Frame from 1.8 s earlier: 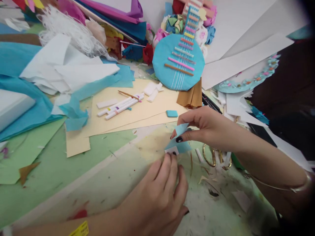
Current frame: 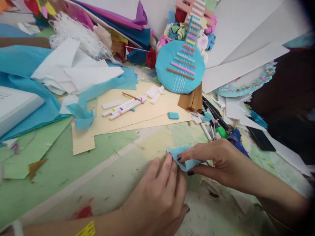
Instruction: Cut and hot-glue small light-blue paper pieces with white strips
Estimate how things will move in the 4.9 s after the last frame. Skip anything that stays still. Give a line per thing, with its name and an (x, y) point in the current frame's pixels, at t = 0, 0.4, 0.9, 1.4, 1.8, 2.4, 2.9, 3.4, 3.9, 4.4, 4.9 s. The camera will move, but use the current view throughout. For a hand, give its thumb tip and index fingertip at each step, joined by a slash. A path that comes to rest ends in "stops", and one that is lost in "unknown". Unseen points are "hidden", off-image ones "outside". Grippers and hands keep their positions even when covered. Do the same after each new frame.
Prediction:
light-blue tissue paper piece: (184, 158) (193, 149) (195, 144) (200, 148) (198, 150) (201, 154) (197, 157) (197, 159) (203, 167) stops
small white foam strip: hidden (177, 156) (177, 158) (179, 162) (180, 163) (181, 167) (181, 169) (182, 166) (186, 169) (180, 163) (179, 161)
left hand: (190, 204)/(183, 169) (179, 183)/(178, 184) (181, 165)/(182, 155) (189, 174)/(190, 157) (188, 173)/(188, 159) (194, 182)/(191, 166) (192, 183)/(186, 170) (189, 178)/(177, 177) (189, 172)/(178, 156) (190, 174)/(184, 160) (182, 164)/(178, 152)
right hand: (189, 169)/(180, 171) (195, 159)/(190, 157) (200, 146)/(203, 151) (205, 149)/(206, 151) (212, 158)/(208, 143) (215, 157)/(210, 159) (210, 155)/(200, 152) (208, 157)/(199, 153) (203, 163)/(201, 160) (213, 162)/(206, 159) (215, 162)/(207, 147)

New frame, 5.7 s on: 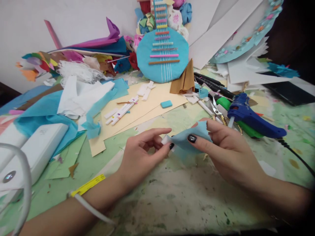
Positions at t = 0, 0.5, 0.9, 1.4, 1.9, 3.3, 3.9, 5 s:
light-blue tissue paper piece: (189, 141) (189, 144) (189, 147) (190, 144) (189, 143) (185, 135) (183, 137) (184, 138)
small white foam strip: (167, 140) (170, 149) (172, 151) (177, 147) (174, 146) hidden hidden hidden
left hand: (171, 144)/(172, 132) (177, 152)/(172, 145) (179, 153)/(169, 152) (170, 150)/(178, 145) (179, 150)/(175, 147) (180, 149)/(171, 147) (176, 150)/(171, 143) (178, 153)/(172, 149)
right hand: (191, 138)/(188, 135) (188, 142)/(188, 143) (187, 146)/(181, 141) (188, 138)/(182, 135) (188, 139)/(185, 139) (179, 149)/(177, 147) (179, 148)/(178, 149) (184, 144)/(181, 143)

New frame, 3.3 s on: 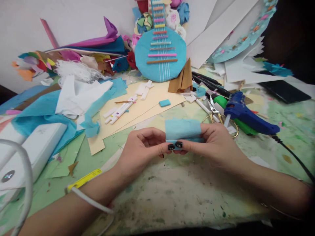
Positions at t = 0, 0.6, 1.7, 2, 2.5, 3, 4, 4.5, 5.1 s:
light-blue tissue paper piece: (182, 132) (181, 135) (181, 135) (180, 135) (177, 136) (179, 141) (178, 142) (178, 144) (178, 138)
left hand: (178, 146)/(169, 144) (174, 147)/(169, 141) (175, 149)/(170, 146) (172, 142)/(167, 142) (175, 146)/(169, 135) (171, 141)/(171, 143) (168, 144)/(174, 144) (178, 164)/(176, 146) (173, 148)/(169, 149)
right hand: (176, 145)/(175, 144) (177, 145)/(176, 146) (181, 140)/(178, 140) (184, 132)/(174, 137) (178, 143)/(171, 138) (177, 147)/(174, 141) (181, 146)/(178, 142) (181, 144)/(181, 143) (180, 146)/(176, 139)

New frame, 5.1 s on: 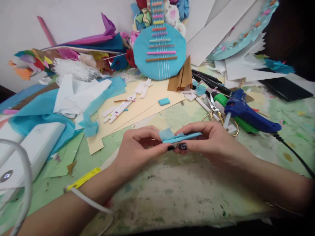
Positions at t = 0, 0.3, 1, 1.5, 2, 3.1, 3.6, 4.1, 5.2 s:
light-blue tissue paper piece: (177, 137) (178, 139) (175, 140) (171, 143) (173, 146) (181, 144) (181, 143) (177, 143) (173, 144)
blue hot glue gun: (247, 112) (247, 112) (247, 112) (247, 112) (247, 112) (246, 109) (266, 108) hidden (217, 159)
left hand: (172, 147)/(168, 148) (172, 145)/(168, 146) (174, 144)/(169, 145) (166, 147)/(171, 150) (168, 152)/(172, 158) (169, 152)/(172, 156) (168, 150)/(172, 153) (167, 144)/(168, 149) (166, 143)/(168, 148)
right hand: (180, 145)/(175, 138) (177, 145)/(174, 143) (176, 145)/(173, 142) (179, 139)/(169, 143) (189, 148)/(174, 150) (242, 121)/(256, 103) (261, 119)/(266, 106) unknown

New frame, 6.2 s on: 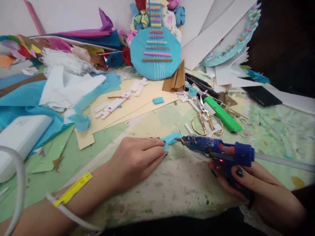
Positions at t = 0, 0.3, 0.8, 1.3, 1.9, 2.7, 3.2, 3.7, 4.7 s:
blue hot glue gun: (224, 153) (231, 151) (238, 150) (215, 137) (188, 120) (191, 119) (209, 108) (208, 115) (205, 131)
left hand: (162, 154)/(165, 156) (165, 158)/(169, 152) (162, 151)/(167, 143) (156, 145)/(163, 136) (161, 144)/(163, 141) (161, 142)/(166, 142) (160, 135)/(163, 133) (160, 140)/(167, 140) (163, 144)/(170, 138)
right hand: (229, 164)/(215, 171) (235, 163)/(219, 169) (241, 163)/(217, 161) unknown

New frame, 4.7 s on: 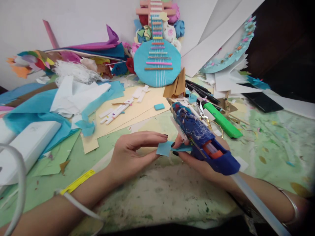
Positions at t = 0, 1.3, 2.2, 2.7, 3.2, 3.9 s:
light-blue tissue paper piece: (171, 148) (169, 151) (165, 128) (162, 128) (159, 125) (161, 129)
blue hot glue gun: (203, 138) hidden (259, 107) (274, 131) (287, 129) (287, 129)
gold-handled scissors: (204, 116) (204, 116) (204, 116) (204, 116) (204, 116) (203, 106)
left hand: (163, 150)/(170, 145) (160, 151)/(171, 148) (160, 138)/(159, 131) (162, 139)/(158, 137) (160, 135)/(154, 134) (153, 131)/(148, 129)

